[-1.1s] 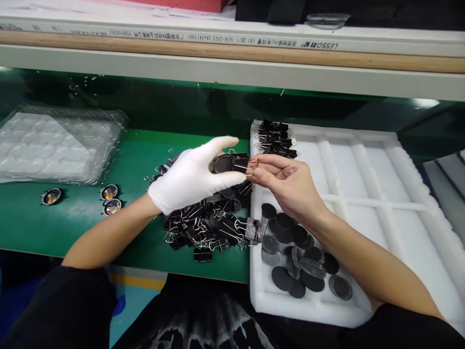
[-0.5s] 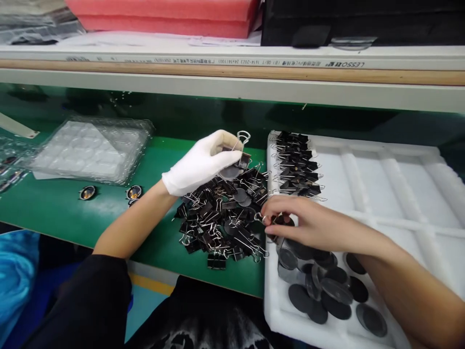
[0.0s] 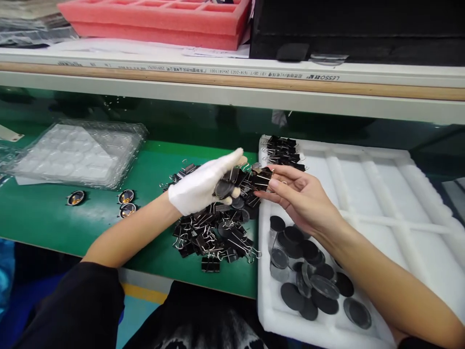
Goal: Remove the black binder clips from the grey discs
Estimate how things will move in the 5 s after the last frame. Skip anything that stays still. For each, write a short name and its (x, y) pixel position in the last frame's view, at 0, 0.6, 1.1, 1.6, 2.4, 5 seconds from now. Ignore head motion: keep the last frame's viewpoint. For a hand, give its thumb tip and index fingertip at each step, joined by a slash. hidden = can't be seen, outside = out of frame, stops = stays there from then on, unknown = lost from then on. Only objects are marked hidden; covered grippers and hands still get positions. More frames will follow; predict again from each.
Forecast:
watch case with grey disc: (225, 187) (230, 175) (240, 165) (243, 169) (269, 175) (319, 149)
black binder clip: (235, 176) (230, 159) (229, 149) (235, 156) (259, 174) (311, 147)
black binder clip: (261, 179) (262, 172) (256, 178) (254, 176) (282, 175) (327, 149)
round metal watch case: (128, 210) (128, 210) (128, 210) (128, 210) (128, 210) (179, 211)
left hand: (249, 162)/(251, 161) (249, 159)/(238, 164) (239, 140)/(231, 145) (246, 153)/(235, 151) (252, 181)/(250, 150) (191, 213)/(185, 176)
right hand: (267, 182)/(266, 171) (268, 182)/(265, 170) (263, 183)/(260, 180) (260, 183)/(256, 180) (281, 173)/(276, 163) (309, 219)/(303, 212)

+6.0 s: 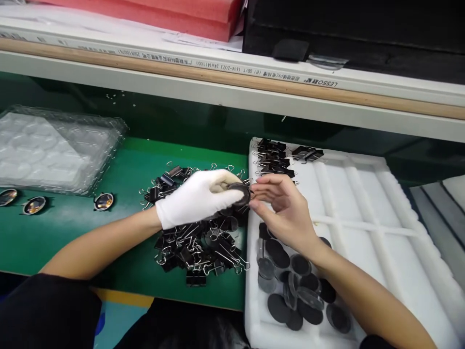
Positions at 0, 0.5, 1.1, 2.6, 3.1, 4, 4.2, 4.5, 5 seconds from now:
round metal watch case: (237, 195) (216, 210) (227, 213) (201, 169) (213, 198) (215, 195) (216, 195) (225, 202) (228, 199)
grey disc: (238, 192) (217, 206) (228, 208) hidden hidden hidden (217, 193) (227, 199) (229, 198)
black binder clip: hidden (242, 207) (238, 197) (209, 163) (229, 196) (209, 176) (219, 177) (221, 182) (222, 182)
black binder clip: hidden hidden hidden (236, 187) (249, 197) (246, 195) (243, 204) (239, 208) (238, 205)
left hand: (243, 191)/(241, 185) (231, 202)/(235, 201) (240, 207)/(237, 204) (222, 167)/(222, 135) (246, 204)/(243, 188) (231, 176)/(230, 166) (226, 163)/(223, 157) (239, 176)/(220, 169) (237, 177)/(225, 172)
right hand: (246, 201)/(254, 187) (259, 200)/(265, 207) (249, 201)/(247, 185) (242, 201)/(233, 191) (247, 206)/(251, 183) (241, 211)/(243, 198) (236, 214)/(240, 201) (234, 219)/(236, 204) (237, 213)/(236, 201)

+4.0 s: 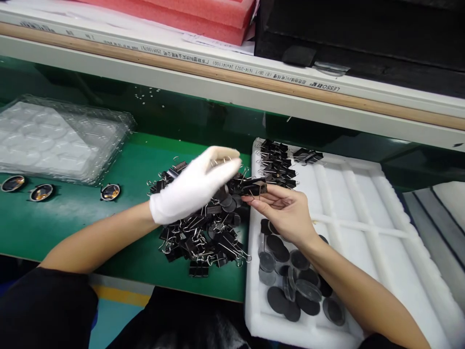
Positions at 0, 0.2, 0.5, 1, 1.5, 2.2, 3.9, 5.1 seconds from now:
round metal watch case: (227, 183) (227, 183) (237, 188) (239, 187) (258, 185) (313, 162) (308, 166) (308, 166)
grey disc: hidden (227, 183) (237, 188) (239, 187) (258, 183) (313, 161) (307, 165) (307, 165)
black binder clip: (220, 167) (229, 169) (231, 172) (232, 173) (245, 180) (305, 161) (300, 165) (300, 165)
black binder clip: (254, 187) (249, 196) (246, 200) (245, 196) (268, 188) (321, 163) (316, 168) (316, 168)
round metal watch case: (110, 193) (110, 193) (110, 193) (110, 193) (110, 193) (110, 193) (125, 189) (233, 170)
left hand: (241, 168)/(238, 160) (237, 155)/(232, 151) (249, 167)/(230, 162) (247, 169)/(234, 165) (248, 182)/(249, 176) (244, 182)/(243, 164) (136, 200)/(129, 186) (241, 168)/(235, 163)
right hand: (248, 203)/(248, 191) (242, 206)/(244, 196) (239, 212)/(240, 198) (242, 206)/(241, 195) (260, 204)/(260, 166) (315, 167)/(316, 158) unknown

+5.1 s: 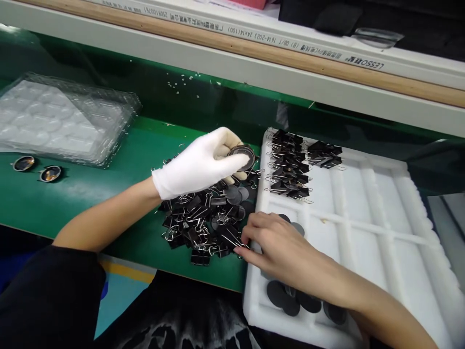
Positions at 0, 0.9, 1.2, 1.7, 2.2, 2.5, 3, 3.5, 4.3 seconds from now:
round metal watch case: (242, 159) (256, 205) (255, 205) (244, 172) (244, 176) (242, 176) (229, 167) (233, 171) (238, 167)
grey disc: (242, 156) (254, 202) (254, 201) (244, 168) (244, 173) (242, 173) (228, 166) (230, 165) (235, 163)
black binder clip: hidden (260, 186) (261, 184) (266, 177) (262, 179) (259, 180) (235, 150) (244, 171) (226, 145)
left hand: (252, 157)/(245, 152) (253, 203)/(256, 206) (256, 208)/(258, 208) (257, 173)/(250, 170) (254, 180)/(240, 182) (253, 182)/(243, 177) (245, 145)/(241, 132) (258, 180)/(253, 166) (253, 132)/(238, 139)
right hand: (242, 245)/(253, 250) (265, 195)/(266, 171) (267, 195)/(266, 178) (274, 179)/(272, 170) (270, 181)/(266, 174) (266, 183)/(263, 175) (234, 209)/(249, 218) (269, 186)/(267, 185) (250, 199)/(253, 187)

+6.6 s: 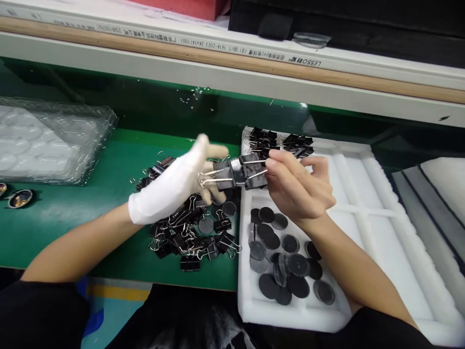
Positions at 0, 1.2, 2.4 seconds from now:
round metal watch case: (238, 174) (236, 187) (301, 157)
grey disc: (238, 172) (236, 184) (302, 155)
black binder clip: (224, 174) (222, 186) (291, 156)
black binder clip: (254, 171) (250, 186) (314, 157)
left hand: (217, 144)/(228, 156) (233, 190)/(233, 185) (223, 179)/(227, 158)
right hand: (258, 171)/(257, 163) (243, 202)/(239, 195) (312, 160)/(312, 150)

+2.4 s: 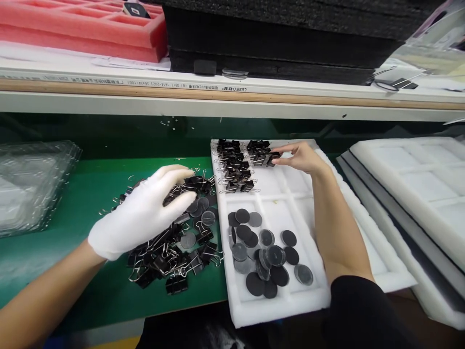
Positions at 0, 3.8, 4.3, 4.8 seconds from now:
left hand: (190, 195)/(193, 174) (92, 267)/(97, 233) (109, 250)/(112, 220) (122, 210)/(114, 184)

